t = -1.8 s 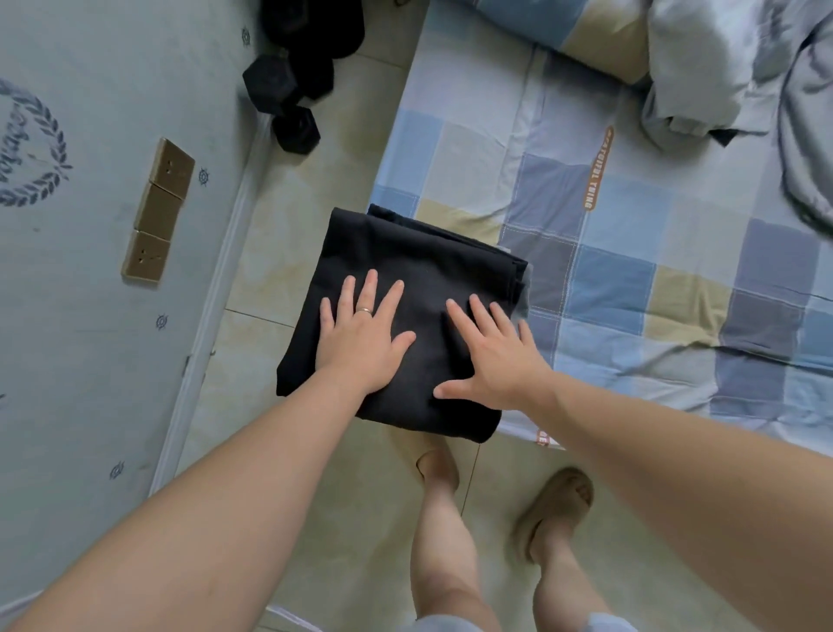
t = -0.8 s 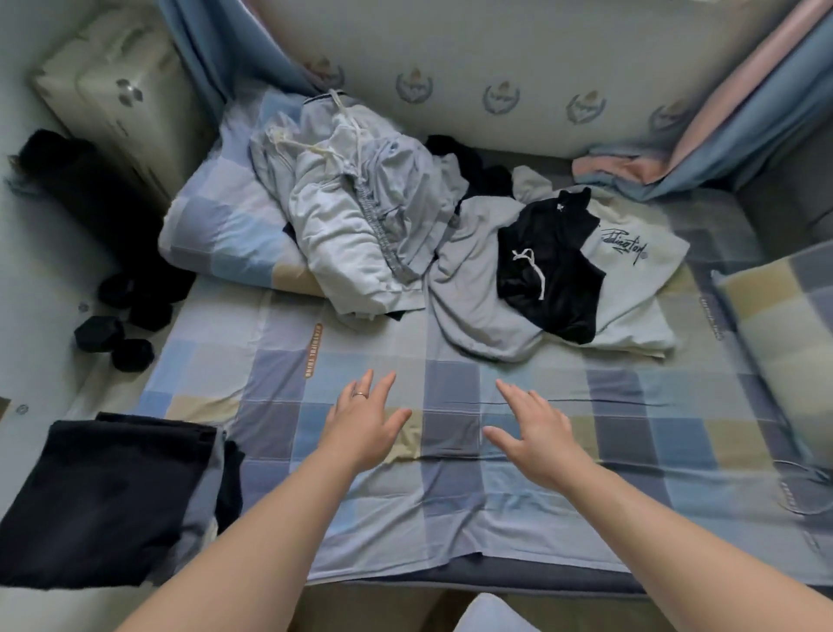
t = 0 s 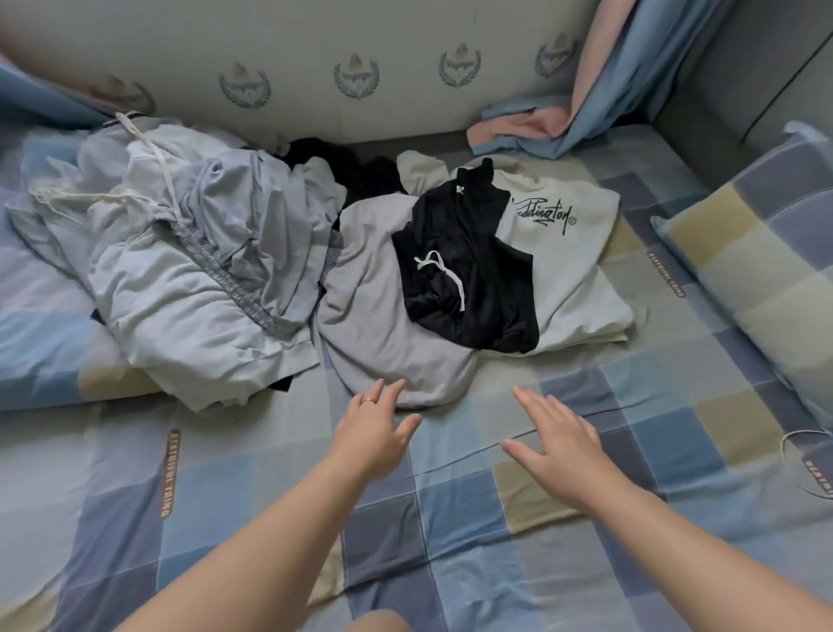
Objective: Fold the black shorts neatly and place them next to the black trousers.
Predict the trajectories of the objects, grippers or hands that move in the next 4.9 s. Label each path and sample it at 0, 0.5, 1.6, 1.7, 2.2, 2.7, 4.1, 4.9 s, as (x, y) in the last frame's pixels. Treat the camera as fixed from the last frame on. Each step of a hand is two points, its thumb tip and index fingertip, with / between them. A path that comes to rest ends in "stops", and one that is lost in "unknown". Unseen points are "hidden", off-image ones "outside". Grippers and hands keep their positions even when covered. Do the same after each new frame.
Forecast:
black shorts with white drawstring: (466, 265) (466, 265) (480, 379) (496, 422) outside outside outside outside
left hand: (416, 412)/(400, 377) (477, 351)/(485, 325) (442, 402)/(427, 430) (433, 420)/(423, 451) (376, 553)/(356, 546) outside unknown
right hand: (503, 434)/(514, 381) (499, 358)/(509, 328) (540, 403)/(542, 412) (557, 431)/(563, 440) (646, 623)/outside unknown

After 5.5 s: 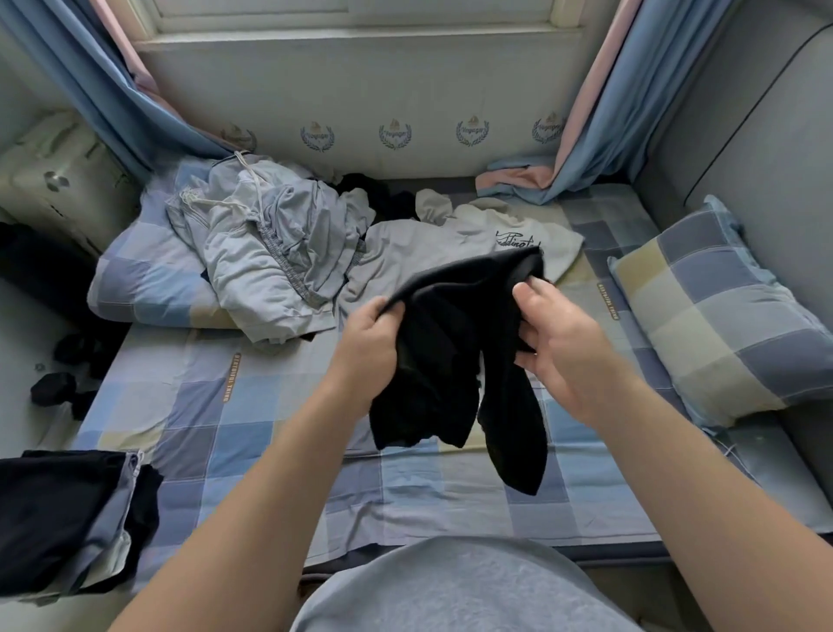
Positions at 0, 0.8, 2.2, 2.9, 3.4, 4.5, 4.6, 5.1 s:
black shorts with white drawstring: (458, 352) (442, 375) (406, 392) (385, 371) (430, 388) (421, 360) (418, 364) (397, 433)
left hand: (399, 305)/(416, 319) (422, 289)/(427, 300) (418, 306)/(436, 308) (369, 300)/(380, 291) (305, 336)/(325, 328) (331, 306)/(316, 312) (328, 326)/(318, 332) (313, 388)/(313, 390)
right hand: (509, 285)/(495, 280) (474, 310)/(458, 318) (443, 324)/(452, 266) (419, 317)/(423, 318) (519, 282)/(513, 281) (515, 280)/(517, 278) (511, 299)/(512, 301) (478, 359)/(491, 369)

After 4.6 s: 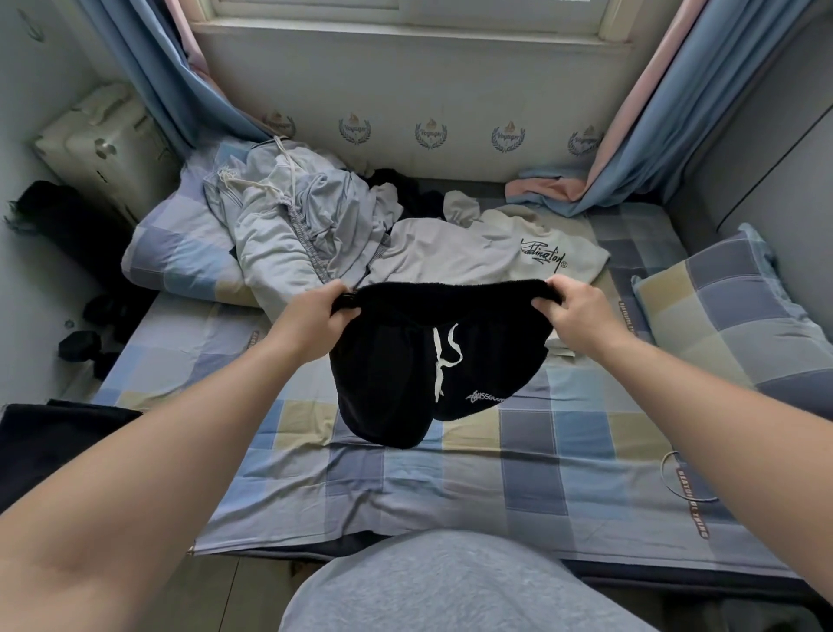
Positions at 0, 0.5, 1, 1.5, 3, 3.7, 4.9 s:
black shorts with white drawstring: (437, 354) (408, 420) (383, 431) (388, 444) (341, 433) (334, 446) (334, 442)
left hand: (354, 308)/(344, 312) (332, 366)/(332, 369) (344, 359)/(340, 363) (364, 371)/(363, 363) (330, 386)/(350, 373) (284, 472)/(279, 466) (277, 489)/(278, 486)
right hand: (535, 300)/(536, 303) (496, 357)/(507, 368) (438, 361)/(441, 367) (434, 387)/(447, 382) (310, 466)/(313, 454) (324, 426)/(325, 400) (349, 491)/(377, 463)

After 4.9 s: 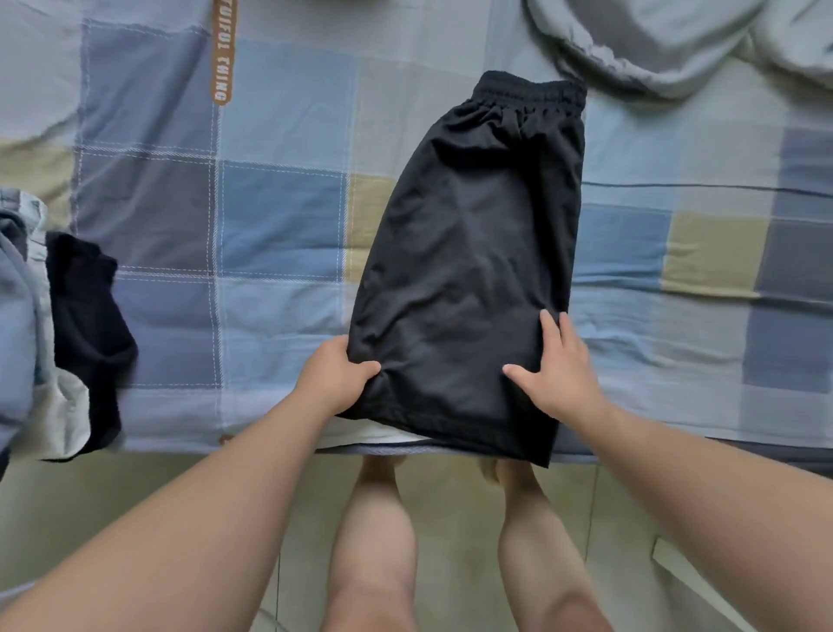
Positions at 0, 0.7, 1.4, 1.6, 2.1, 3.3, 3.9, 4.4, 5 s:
black shorts with white drawstring: (469, 274) (469, 278) (488, 470) (504, 441) (474, 316) (446, 426) outside outside outside
left hand: (374, 362)/(375, 357) (369, 379)/(362, 363) (377, 587)/(364, 571) (383, 508)/(387, 506) (399, 270)/(381, 277) (186, 410)/(210, 401) unknown
right hand: (505, 365)/(547, 314) (492, 428)/(501, 422) (611, 617)/(611, 602) (650, 529)/(656, 527) (584, 294)/(584, 297) (660, 413)/(641, 369) unknown

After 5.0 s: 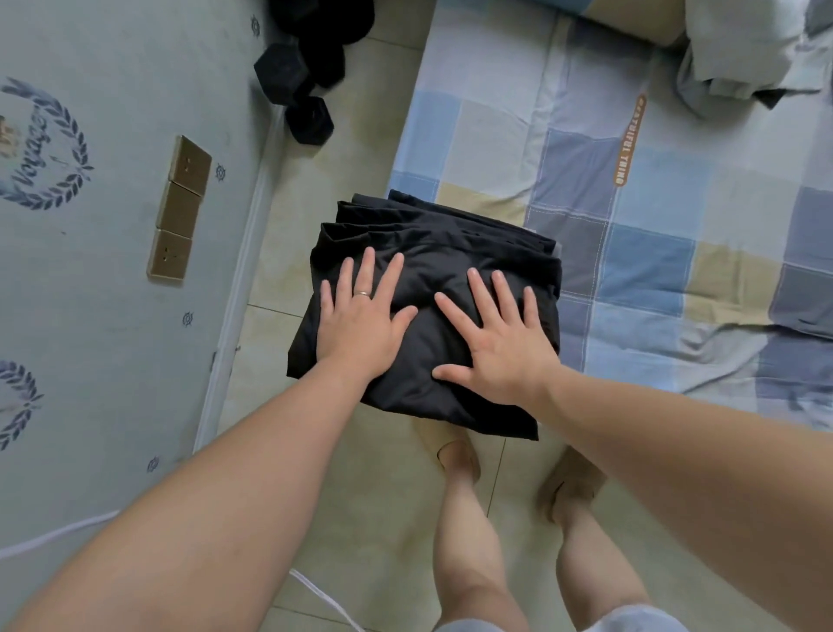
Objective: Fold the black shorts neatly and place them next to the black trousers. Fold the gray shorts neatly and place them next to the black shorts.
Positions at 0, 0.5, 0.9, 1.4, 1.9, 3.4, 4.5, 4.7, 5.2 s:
left hand: (410, 304)/(393, 252) (570, 250)/(548, 186) outside/(826, 112) (819, 94)/outside (799, 10)/outside outside unknown
right hand: (434, 367)/(443, 289) (695, 287)/(667, 206) outside outside (797, 33)/(812, 8) outside unknown

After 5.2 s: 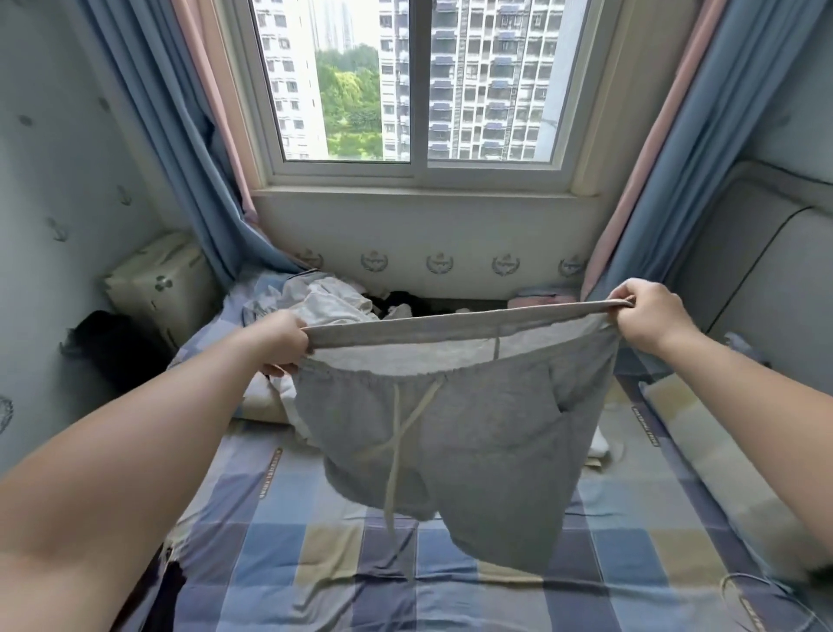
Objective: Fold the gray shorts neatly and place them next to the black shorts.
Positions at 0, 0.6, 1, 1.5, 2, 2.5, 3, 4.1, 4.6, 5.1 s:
gray shorts with cream drawstring: (456, 430) (436, 432) (430, 449) (421, 442) (429, 452) (409, 538) (380, 519) (425, 537) (438, 553) (358, 532)
left hand: (287, 339)/(310, 351) (277, 367)/(281, 379) (249, 391)/(270, 406) (283, 376)/(299, 365) (298, 425)/(292, 433) (285, 481)/(291, 484) (313, 473)/(307, 484) (455, 497)/(458, 481) (465, 492)/(453, 494) (369, 485)/(377, 476)
right hand: (626, 309)/(606, 309) (594, 353)/(564, 351) (596, 361)/(579, 355) (553, 363)/(542, 343) (562, 393)/(564, 400) (528, 460)/(538, 468) (464, 475)/(469, 480) (479, 572)/(494, 558) (487, 618)/(490, 614) (372, 615)/(373, 606)

